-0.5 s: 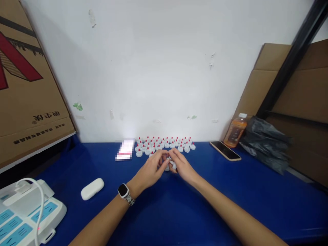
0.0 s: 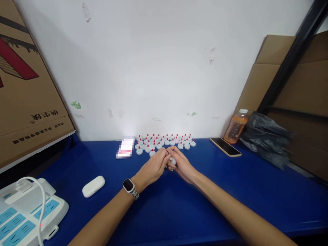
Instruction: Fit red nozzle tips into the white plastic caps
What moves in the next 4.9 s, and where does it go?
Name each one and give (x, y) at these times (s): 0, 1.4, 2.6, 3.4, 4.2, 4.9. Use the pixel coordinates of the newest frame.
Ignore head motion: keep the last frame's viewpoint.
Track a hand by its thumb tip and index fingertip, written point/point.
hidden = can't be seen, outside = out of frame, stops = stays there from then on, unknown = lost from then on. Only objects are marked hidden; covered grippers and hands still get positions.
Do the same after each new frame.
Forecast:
white plastic cap: (173, 161) (177, 153) hidden hidden hidden hidden
left hand: (169, 156)/(168, 162) (167, 158)/(166, 157) (151, 152)/(150, 153) (149, 147)/(149, 150) (167, 152)/(164, 150) (165, 144)/(166, 152)
right hand: (168, 149)/(169, 154) (177, 149)/(176, 152) (166, 150)/(165, 149) (159, 142)/(161, 143) (165, 144)/(169, 153) (167, 143)/(168, 151)

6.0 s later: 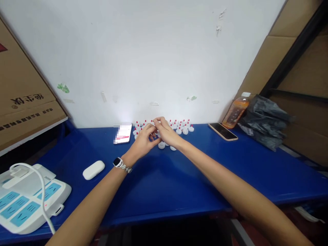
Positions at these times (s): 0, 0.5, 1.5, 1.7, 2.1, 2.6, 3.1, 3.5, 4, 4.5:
white plastic cap: (161, 145) (148, 142) (152, 143) stops
white plastic cap: hidden (156, 132) (154, 128) (161, 135) (168, 132) (169, 139) hidden hidden hidden hidden
left hand: (162, 138)/(161, 134) (152, 145)/(150, 143) (152, 136)/(150, 128) (165, 137)/(163, 132) (170, 134)/(164, 126) (170, 137)/(168, 140) (160, 127)/(158, 132) (161, 132)/(161, 134) (155, 132)/(154, 136) (153, 134)/(152, 137)
right hand: (154, 120)/(153, 124) (157, 126)/(159, 131) (156, 123)/(158, 126) (163, 128)/(164, 131) (169, 126)/(168, 128) (169, 128)/(169, 132) (172, 125)/(172, 130) (175, 131)/(174, 131) (179, 140)/(177, 141) (179, 142)/(176, 141)

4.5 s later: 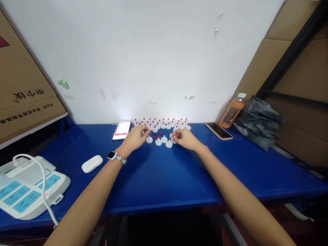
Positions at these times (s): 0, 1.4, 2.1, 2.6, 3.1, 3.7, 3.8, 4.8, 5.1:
white plastic cap: hidden (163, 130) (163, 127) (165, 126) (169, 131) (167, 130) (167, 131) (170, 126) (168, 124)
left hand: (151, 131)/(150, 134) (157, 130)/(158, 131) (164, 127)/(159, 136) (163, 125)/(160, 131) (167, 123)/(162, 133) (164, 127)/(161, 134) (165, 129)/(162, 136) (164, 128)/(160, 130) (152, 127)/(149, 132)
right hand: (176, 140)/(173, 139) (162, 123)/(162, 128) (165, 128)/(160, 124) (164, 125)/(163, 124) (165, 125)/(168, 129) (166, 124)/(166, 125) (165, 125)/(165, 126) (169, 123)/(168, 128) (166, 121)/(165, 125)

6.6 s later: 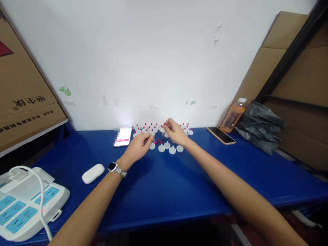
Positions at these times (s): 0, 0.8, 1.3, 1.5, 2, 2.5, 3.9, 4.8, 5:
white plastic cap: (163, 130) (166, 138) (170, 136) (172, 135) (176, 133) (160, 132) hidden hidden hidden
white plastic cap: hidden hidden hidden hidden hidden hidden (166, 133) (165, 140) (168, 141)
left hand: (155, 137)/(154, 143) (166, 138)/(165, 144) (169, 128)/(168, 140) (162, 125)/(157, 134) (165, 134)/(160, 136) (154, 137)/(152, 141) (159, 134)/(161, 140) (164, 136)/(163, 139) (165, 138)/(164, 141)
right hand: (164, 126)/(164, 126) (165, 131)/(166, 136) (167, 132)/(167, 137) (171, 131)/(170, 135) (173, 133)/(172, 134) (160, 130)/(160, 131) (167, 127)/(165, 130) (164, 132)/(165, 142) (165, 129)/(167, 141)

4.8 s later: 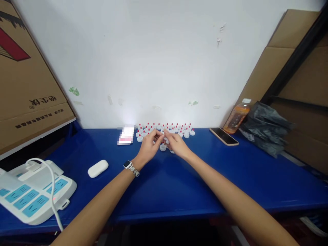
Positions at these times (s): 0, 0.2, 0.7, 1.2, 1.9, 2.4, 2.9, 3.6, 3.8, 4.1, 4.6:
white plastic cap: (166, 139) (168, 140) (177, 131) (173, 131) (158, 130) hidden hidden hidden hidden hidden hidden
white plastic cap: hidden hidden hidden hidden hidden (155, 131) (166, 131) (168, 130) (169, 131) (170, 133) (172, 135)
left hand: (165, 136)/(164, 138) (166, 137)/(165, 140) (153, 126)/(153, 135) (159, 134)/(159, 135) (151, 139)/(151, 143) (152, 140)/(152, 144) (154, 135)/(156, 141) (170, 132)/(170, 139) (169, 127)/(167, 139) (167, 129)/(163, 139) (172, 128)/(165, 142)
right hand: (164, 131)/(165, 141) (166, 128)/(167, 140) (176, 125)/(175, 131) (171, 128)/(169, 130) (158, 129)/(157, 128) (154, 129)/(155, 130) (164, 127)/(167, 130) (170, 125)/(167, 128) (168, 126)/(165, 128) (166, 128)/(163, 129) (166, 127)/(168, 131)

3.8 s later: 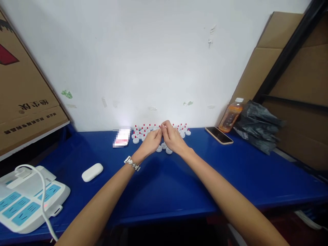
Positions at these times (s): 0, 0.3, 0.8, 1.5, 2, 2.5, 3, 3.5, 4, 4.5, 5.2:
white plastic cap: (164, 133) (165, 134) (166, 137) (172, 140) (173, 132) (167, 135) (155, 133) (150, 135) (150, 135) hidden hidden
left hand: (164, 129)/(162, 140) (162, 130)/(158, 140) (167, 130)/(160, 143) (168, 139)/(166, 142) (147, 123)/(148, 135) (158, 137)/(158, 135) (145, 138)/(145, 141) (139, 137)/(141, 142) (141, 138)/(142, 142) (155, 129)/(155, 135) (165, 139)/(164, 143)
right hand: (162, 127)/(160, 129) (160, 130)/(158, 130) (161, 128)/(162, 133) (164, 133)/(171, 137) (169, 125)/(170, 128) (166, 132)/(164, 137) (154, 128)/(154, 130) (150, 131)/(150, 130) (149, 124)/(149, 124) (165, 125)/(166, 127) (164, 128)/(165, 132)

